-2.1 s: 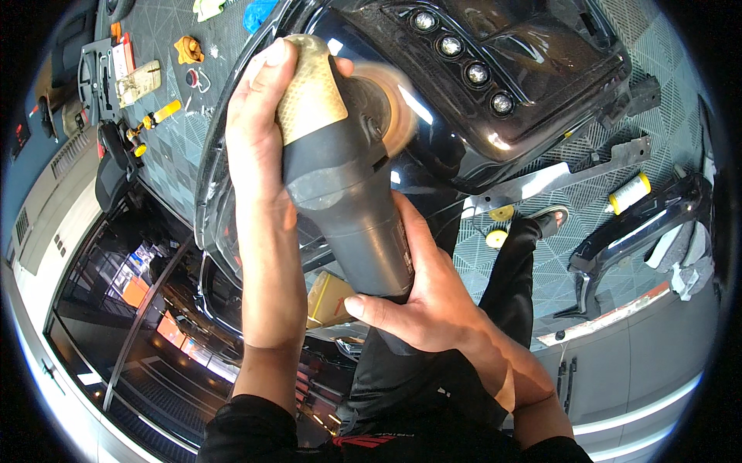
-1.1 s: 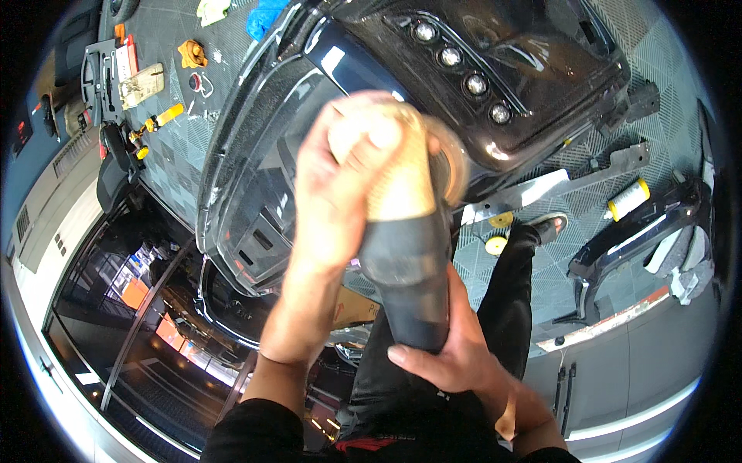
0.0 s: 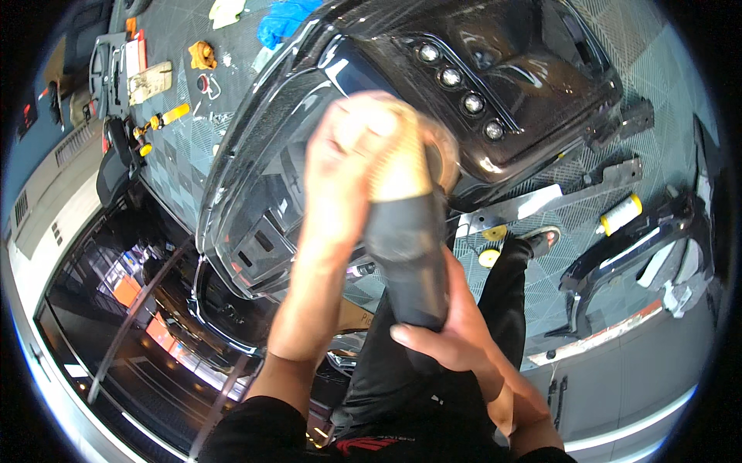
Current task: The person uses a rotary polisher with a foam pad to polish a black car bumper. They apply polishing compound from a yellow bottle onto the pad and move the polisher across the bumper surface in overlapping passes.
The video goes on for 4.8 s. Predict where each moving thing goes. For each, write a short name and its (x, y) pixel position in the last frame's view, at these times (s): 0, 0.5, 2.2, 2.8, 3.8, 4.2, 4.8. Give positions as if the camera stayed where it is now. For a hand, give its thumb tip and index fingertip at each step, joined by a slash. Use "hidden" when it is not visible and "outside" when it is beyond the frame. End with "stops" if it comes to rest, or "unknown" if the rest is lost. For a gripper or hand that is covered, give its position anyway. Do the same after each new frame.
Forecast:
black rotary polisher with wool pad: (403, 226) (485, 279) (558, 326) (554, 309) (558, 273) (569, 263) (570, 263)
yellow and white polishing compound bottle: (620, 214) (620, 214) (620, 214) (620, 214) (632, 235) (658, 269) (642, 288)
left hand: (396, 120)/(387, 103) (528, 197)/(509, 167) (582, 332)/(588, 321) (609, 299)/(602, 293) (633, 235)/(629, 217) (652, 287)/(666, 237) (639, 302)/(647, 263)
right hand: (394, 329)/(428, 239) (520, 319)/(444, 305) (521, 349)/(531, 323) (540, 337)/(548, 320) (548, 288)/(556, 283) (555, 283)/(569, 275) (556, 282)/(570, 272)

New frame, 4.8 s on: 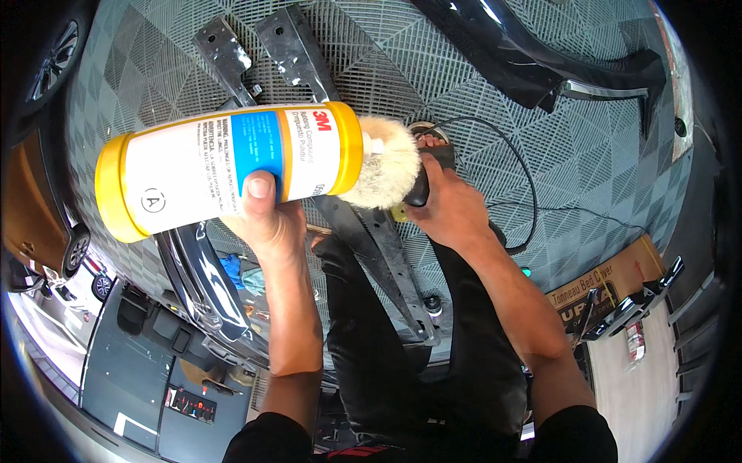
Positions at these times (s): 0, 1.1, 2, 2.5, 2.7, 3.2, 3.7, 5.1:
black rotary polisher with wool pad: (392, 171) (412, 167) (442, 172) (246, 373) (243, 383) (230, 371) (221, 366) (224, 364)
yellow and white polishing compound bottle: (232, 164) (245, 92) (354, 75) stops
left hand: (242, 183)/(223, 132) (258, 91)/(246, 77) (367, 119)/(381, 115) (217, 390)/(222, 365) (215, 394)/(216, 377) (210, 367)/(212, 356) (199, 352)/(202, 342) (199, 351)/(198, 339)
right hand: (411, 209)/(427, 157) (433, 207)/(453, 160) (449, 220)/(458, 198) (264, 402)/(271, 387) (251, 394)/(270, 398) (233, 377)/(247, 385) (227, 363)/(243, 381) (253, 405)/(260, 383)

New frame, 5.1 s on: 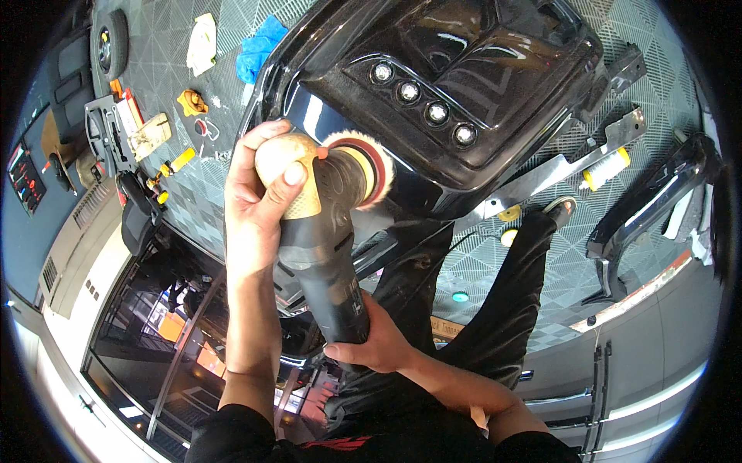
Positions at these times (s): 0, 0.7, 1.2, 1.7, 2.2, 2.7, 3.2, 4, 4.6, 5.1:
black rotary polisher with wool pad: (318, 234) (312, 232) (318, 236) (318, 235) (309, 220) (311, 219) (320, 223) (280, 199) (292, 206) (300, 208)
left hand: (296, 164)/(282, 120) (280, 161)/(269, 124) (299, 170)/(283, 128) (298, 167)/(280, 127) (277, 163)/(256, 117) (274, 154)/(252, 113) (280, 161)/(258, 121) (239, 125)/(224, 95) (252, 136)/(239, 102) (258, 135)/(243, 101)
right hand: (326, 348)/(330, 295) (324, 344)/(326, 293) (332, 346)/(332, 297) (333, 345)/(334, 293) (327, 333)/(326, 284) (335, 333)/(328, 277) (345, 342)/(337, 287) (311, 310)/(304, 263) (322, 317)/(316, 274) (329, 324)/(323, 279)

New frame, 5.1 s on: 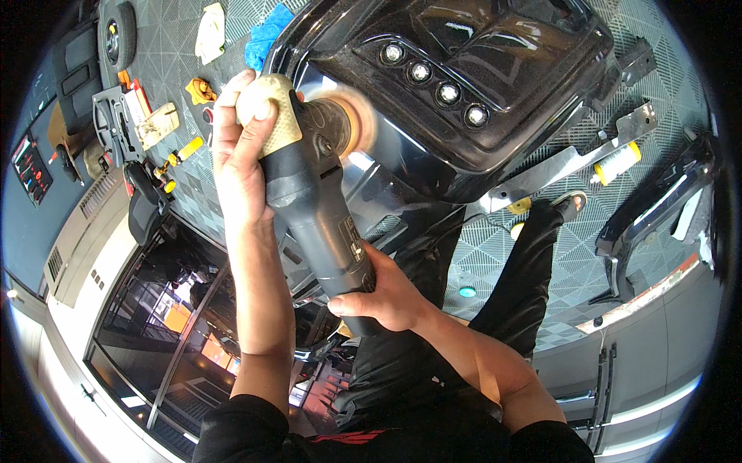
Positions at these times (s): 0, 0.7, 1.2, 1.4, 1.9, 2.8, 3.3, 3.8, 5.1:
black rotary polisher with wool pad: (304, 183) (322, 202) (342, 220) (353, 230) (378, 240) (470, 254) (495, 222) (358, 127) (510, 175)
left hand: (262, 107)/(248, 76) (283, 124)/(262, 88) (302, 135)/(280, 96) (313, 147)/(288, 103) (348, 162)/(315, 114) (478, 193)/(479, 137) (518, 141)/(505, 101) (368, 17)/(389, 5) (521, 125)/(470, 68)
right hand: (331, 307)/(326, 261) (350, 323)/(341, 277) (367, 333)/(357, 282) (375, 339)/(362, 290) (398, 347)/(381, 295) (465, 354)/(437, 310) (531, 305)/(444, 286) (386, 159)/(314, 186) (571, 248)/(491, 260)

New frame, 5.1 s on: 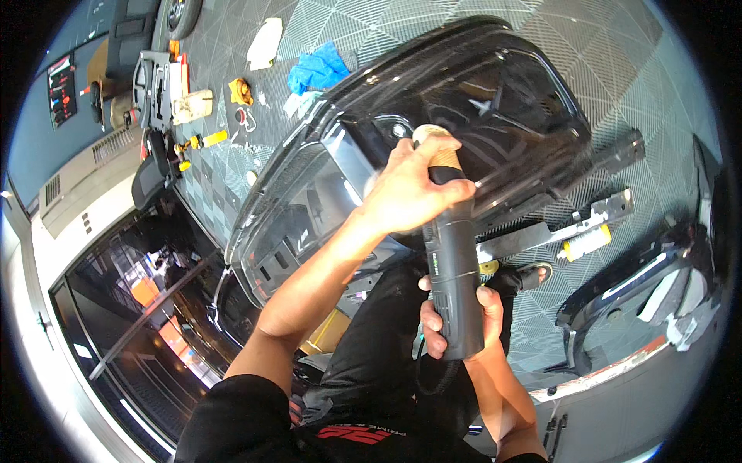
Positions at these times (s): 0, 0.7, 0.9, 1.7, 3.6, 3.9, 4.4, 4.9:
black rotary polisher with wool pad: (450, 226) (437, 156) (440, 146) (447, 148) (423, 216) (349, 165) (340, 119) (352, 132)
left hand: (466, 193)/(445, 146) (438, 115)/(415, 85) (437, 103)/(414, 80) (436, 103)/(412, 82) (443, 169)/(436, 139) (369, 111)/(391, 100) (361, 64)/(384, 73) (374, 76)/(396, 91)
right hand: (488, 286)/(424, 281) (514, 209)/(459, 227) (518, 189)/(462, 213) (534, 198)/(473, 220) (454, 290)/(411, 284) (290, 261)/(341, 208) (261, 177)/(310, 158) (263, 205)/(306, 169)

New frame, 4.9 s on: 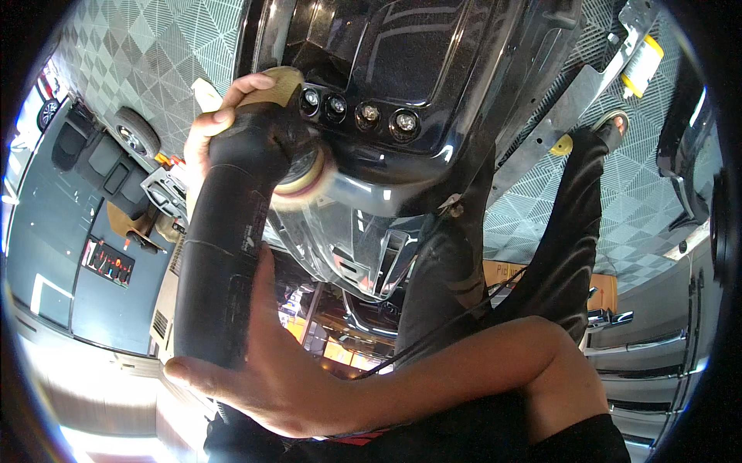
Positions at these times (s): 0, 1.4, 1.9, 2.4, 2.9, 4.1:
black rotary polisher with wool pad: (238, 191) (269, 216) (367, 245) (379, 257) (386, 262) (355, 252)
left hand: (213, 113)/(273, 79) (235, 121)/(289, 82) (337, 152)/(381, 94) (350, 224)/(371, 124) (368, 249)/(372, 143) (314, 160)/(342, 97)
right hand: (182, 366)/(241, 251) (236, 396)/(281, 267) (322, 446)/(372, 306) (358, 423)/(391, 314) (372, 421)/(401, 317) (347, 447)/(373, 313)

